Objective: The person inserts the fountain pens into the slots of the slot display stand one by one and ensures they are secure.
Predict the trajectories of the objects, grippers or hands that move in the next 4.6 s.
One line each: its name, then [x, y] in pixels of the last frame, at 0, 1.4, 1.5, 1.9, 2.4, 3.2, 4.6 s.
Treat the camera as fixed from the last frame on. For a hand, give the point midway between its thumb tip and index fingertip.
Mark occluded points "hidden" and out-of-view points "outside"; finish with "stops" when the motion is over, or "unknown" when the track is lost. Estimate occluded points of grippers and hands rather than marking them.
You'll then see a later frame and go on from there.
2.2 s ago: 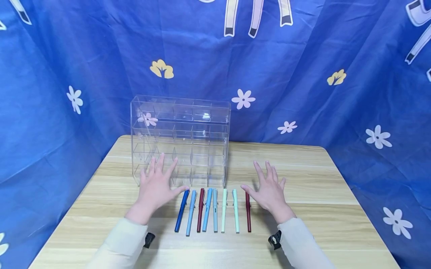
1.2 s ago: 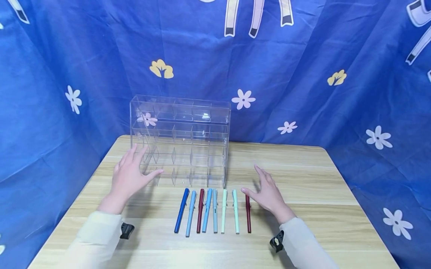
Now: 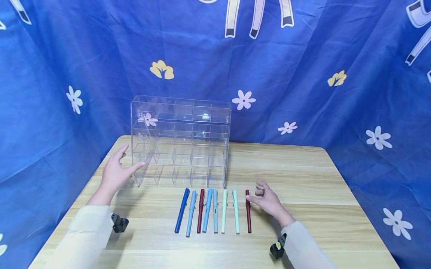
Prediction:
dark red fountain pen: [249, 211] [247, 211] [247, 212] [248, 212] [249, 210] [244, 201] [235, 170]
right hand: [241, 190] [237, 198] [237, 198] [237, 199] [237, 197] [237, 188] [235, 163]

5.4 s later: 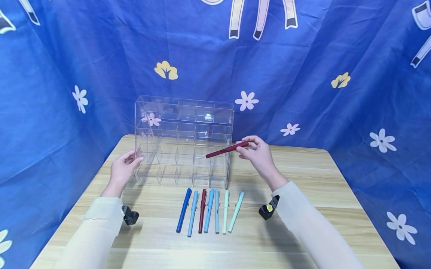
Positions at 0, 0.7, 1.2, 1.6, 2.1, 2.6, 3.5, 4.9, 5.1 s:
dark red fountain pen: [228, 149] [219, 130] [218, 120] [213, 119] [203, 122] [197, 124] [193, 129] stops
right hand: [228, 144] [220, 126] [217, 115] [211, 113] [199, 117] [192, 119] [187, 124] stops

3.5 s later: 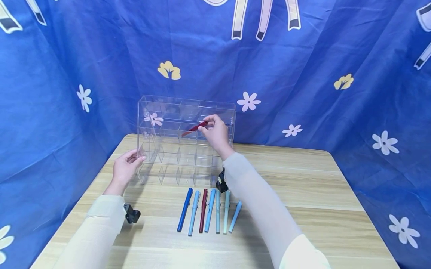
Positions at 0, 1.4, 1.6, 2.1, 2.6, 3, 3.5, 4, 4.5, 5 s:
right hand: [189, 124] [189, 126] [188, 125] [189, 124] [188, 125] [188, 125] [190, 123] [197, 125] [205, 132] [213, 148]

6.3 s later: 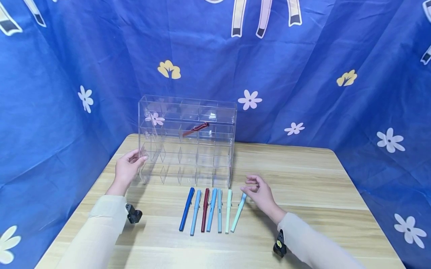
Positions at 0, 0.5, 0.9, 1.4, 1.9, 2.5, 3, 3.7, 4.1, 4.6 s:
mint turquoise fountain pen: [239, 211] [239, 211] [239, 212] [240, 212] [242, 213] [244, 206] [247, 194] [244, 178] [241, 166] [238, 152]
right hand: [233, 184] [236, 191] [235, 195] [232, 195] [229, 198] [232, 190] [239, 178] [242, 168] [243, 160] [239, 146]

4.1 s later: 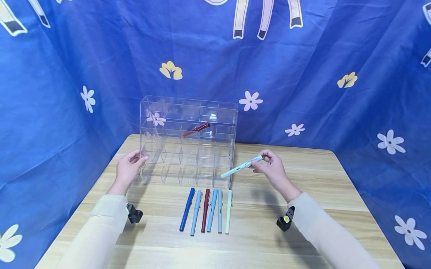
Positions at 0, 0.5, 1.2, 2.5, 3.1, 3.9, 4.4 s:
mint turquoise fountain pen: [242, 167] [239, 153] [233, 131] [216, 130] stops
right hand: [244, 160] [240, 147] [233, 131] [210, 127] stops

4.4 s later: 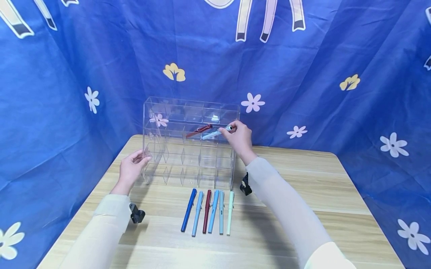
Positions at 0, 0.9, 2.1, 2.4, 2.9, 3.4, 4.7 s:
right hand: [212, 129] [214, 129] [226, 143] [228, 152] [229, 167] [228, 181] [220, 194]

